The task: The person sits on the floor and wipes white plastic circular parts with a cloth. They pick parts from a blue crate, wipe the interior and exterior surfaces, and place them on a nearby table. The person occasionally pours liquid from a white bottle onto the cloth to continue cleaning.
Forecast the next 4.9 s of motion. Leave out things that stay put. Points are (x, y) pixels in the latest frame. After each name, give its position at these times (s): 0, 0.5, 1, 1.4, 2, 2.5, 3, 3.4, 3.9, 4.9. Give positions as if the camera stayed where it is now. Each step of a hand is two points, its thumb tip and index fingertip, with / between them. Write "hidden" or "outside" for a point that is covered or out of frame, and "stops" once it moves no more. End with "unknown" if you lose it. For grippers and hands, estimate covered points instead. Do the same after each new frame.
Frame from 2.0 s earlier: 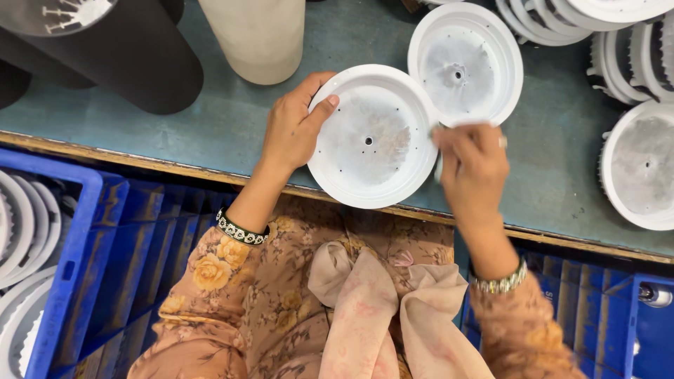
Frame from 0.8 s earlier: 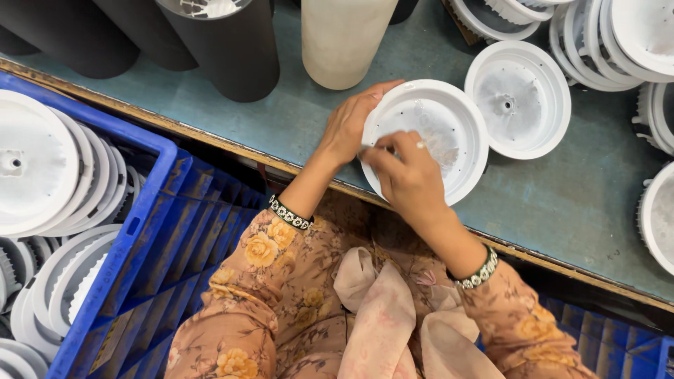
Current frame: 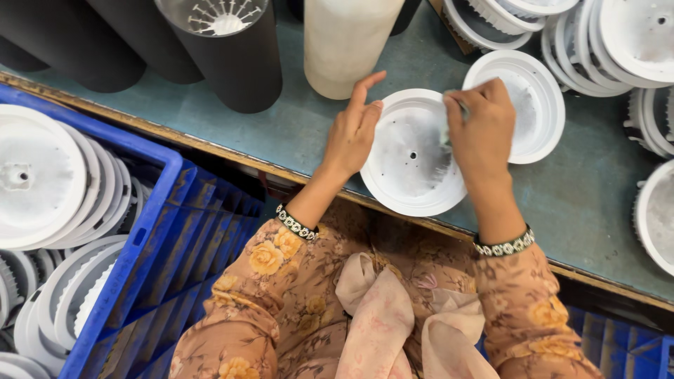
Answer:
small pale green cloth: (447, 135) (454, 232) (475, 143) (463, 218) (477, 174) (419, 237) (478, 143) (481, 172) (480, 188) (473, 208)
left hand: (375, 102)/(379, 74) (378, 105)/(390, 93) (388, 108)/(393, 95) (388, 106)/(392, 94) (386, 108)/(392, 93) (384, 105)/(389, 90) (384, 103)/(393, 88) (385, 104)/(391, 90) (385, 105)/(391, 89) (387, 109)/(394, 95)
right hand: (443, 95)/(447, 89) (456, 212)/(459, 205) (473, 133)/(478, 133) (472, 199)/(462, 194) (484, 153)/(479, 152) (422, 223)/(420, 215) (481, 119)/(477, 122) (477, 147)/(482, 153) (485, 166)/(478, 162) (482, 188)/(473, 184)

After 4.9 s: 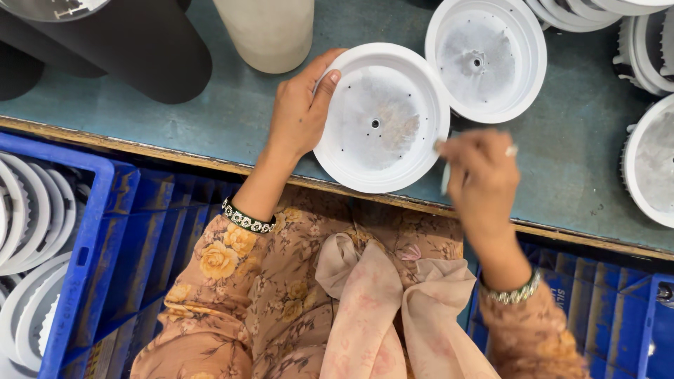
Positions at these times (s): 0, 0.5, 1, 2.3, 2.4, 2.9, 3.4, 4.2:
white round plastic dish part: (379, 118) (381, 121) (387, 139) (374, 123) (372, 122) (368, 115) (376, 109) (378, 105)
small pale green cloth: (444, 173) (438, 187) hidden (441, 146) (443, 137) (417, 190) (355, 181) (389, 205)
left hand: (336, 71)/(343, 53) (341, 73)/(348, 54) (363, 109)/(347, 60) (318, 116)/(308, 111) (329, 112)/(309, 96) (326, 78)/(332, 60) (324, 82)/(332, 54) (334, 73)/(338, 54)
right hand: (453, 149)/(442, 146) (444, 164)/(434, 160) (339, 78)/(336, 76) (439, 116)/(436, 112) (433, 106)/(431, 101) (421, 169)/(412, 164) (367, 185)/(350, 182) (381, 184)/(373, 180)

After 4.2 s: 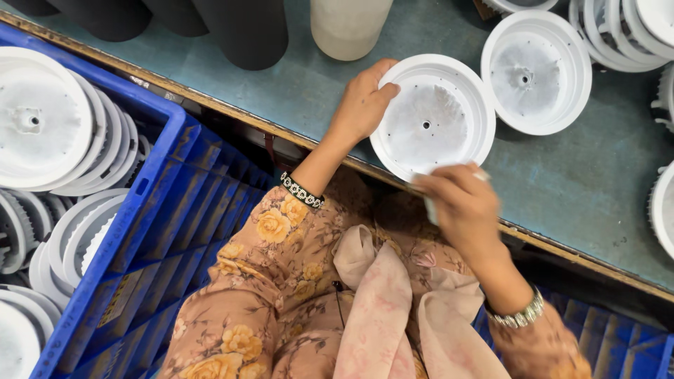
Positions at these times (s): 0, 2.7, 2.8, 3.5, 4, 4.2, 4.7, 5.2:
white round plastic dish part: (431, 120) outside outside hidden hidden hidden hidden hidden
small pale green cloth: (430, 205) (488, 225) (481, 224) (499, 215) (495, 204) (500, 214) (503, 201) (496, 218)
left hand: (399, 85)/(404, 70) outside outside (263, 63)/outside (289, 173)/(223, 71) (275, 148)/(191, 15) (191, 181)/(83, 75) (206, 305)/(112, 222)
right hand: (426, 186)/(420, 180) (491, 202)/(492, 199) (489, 197)/(491, 195) (502, 194)/(505, 186) (503, 190)/(507, 185) (508, 195)/(510, 188) (513, 179)/(516, 178) (504, 198)/(508, 191)

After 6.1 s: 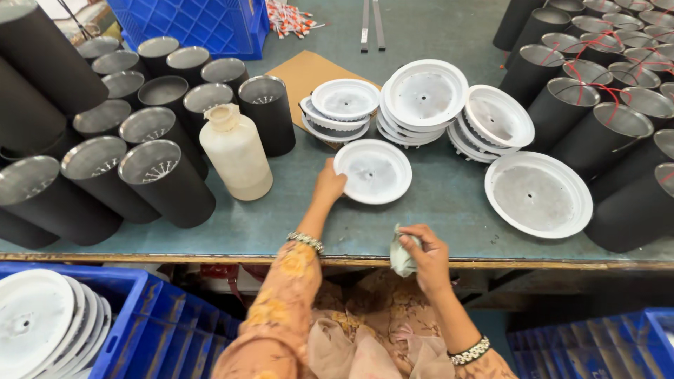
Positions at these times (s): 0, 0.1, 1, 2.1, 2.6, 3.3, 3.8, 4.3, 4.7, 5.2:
white round plastic dish part: (372, 172) (363, 200) (358, 221) (344, 215) (345, 214) (355, 220) (359, 221) (358, 220) (359, 219) (353, 219)
small pale green cloth: (402, 254) (413, 247) (378, 184) (390, 187) (386, 183) (388, 190) (390, 194) (385, 188) (366, 249) (315, 243)
left hand: (344, 177)/(338, 163) (334, 190)/(331, 176) (329, 205)/(330, 190) (325, 202)/(322, 189) (324, 200)/(323, 188) (330, 203)/(326, 191) (333, 206)/(332, 193) (333, 201)/(332, 188) (331, 198)/(330, 189) (305, 189)/(331, 191)
right hand: (399, 237)/(398, 230) (409, 227)/(408, 219) (389, 189)/(379, 183) (396, 196)/(389, 189) (390, 192)/(385, 185) (404, 221)/(398, 212) (392, 201)/(387, 195) (389, 194)/(383, 189) (373, 263)/(359, 250) (311, 236)/(304, 231)

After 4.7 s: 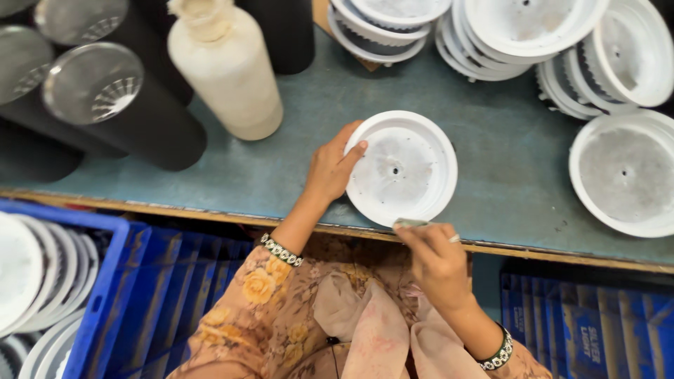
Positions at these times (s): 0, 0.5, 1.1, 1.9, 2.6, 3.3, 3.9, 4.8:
white round plastic dish part: (399, 169) (389, 171) (385, 162) (380, 162) (383, 170) (382, 164) (401, 161) (384, 153)
small pale green cloth: (409, 224) (341, 213) (344, 190) (326, 192) (348, 121) (423, 214) (336, 143) (417, 223)
left hand: (365, 141)/(364, 123) (328, 124)/(364, 127) (322, 125)/(361, 125) (306, 125)/(358, 120) (347, 147)/(355, 127) (350, 148)/(350, 124) (361, 148)/(362, 121) (348, 143)/(351, 112)
right hand: (415, 242)/(400, 227) (336, 202)/(326, 197) (342, 173)/(339, 167) (333, 201)/(325, 195) (349, 127)/(348, 120) (437, 189)/(443, 188) (339, 146)/(341, 143) (431, 198)/(434, 193)

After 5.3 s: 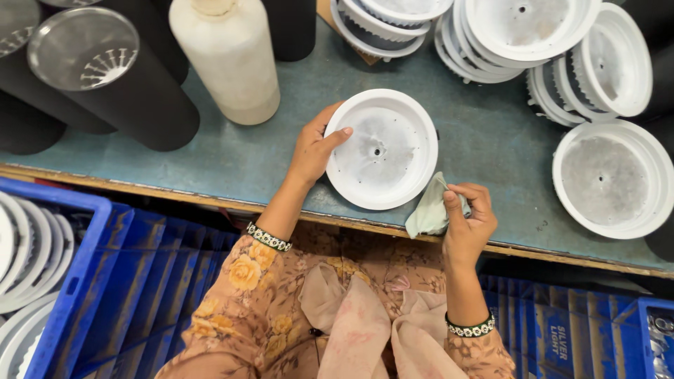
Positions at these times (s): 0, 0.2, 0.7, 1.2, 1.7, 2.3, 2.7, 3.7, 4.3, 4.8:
small pale green cloth: (431, 210) (417, 213) (349, 207) (327, 160) (361, 149) (329, 149) (347, 217) (485, 122) (439, 170) (472, 155)
left hand: (349, 130)/(351, 105) (345, 121)/(352, 106) (333, 114)/(353, 110) (313, 116)/(347, 117) (310, 112)/(350, 116) (310, 112)/(342, 116) (322, 114)/(346, 117) (346, 121)/(353, 117) (351, 121)/(357, 116) (351, 124)/(356, 117)
right hand: (443, 190)/(448, 188) (422, 195)/(430, 189) (348, 201)/(345, 196) (326, 133)/(322, 130) (358, 124)/(353, 121) (328, 135)/(325, 125) (359, 224)/(350, 220) (497, 84)/(496, 75) (437, 159)/(441, 153) (474, 142)/(472, 140)

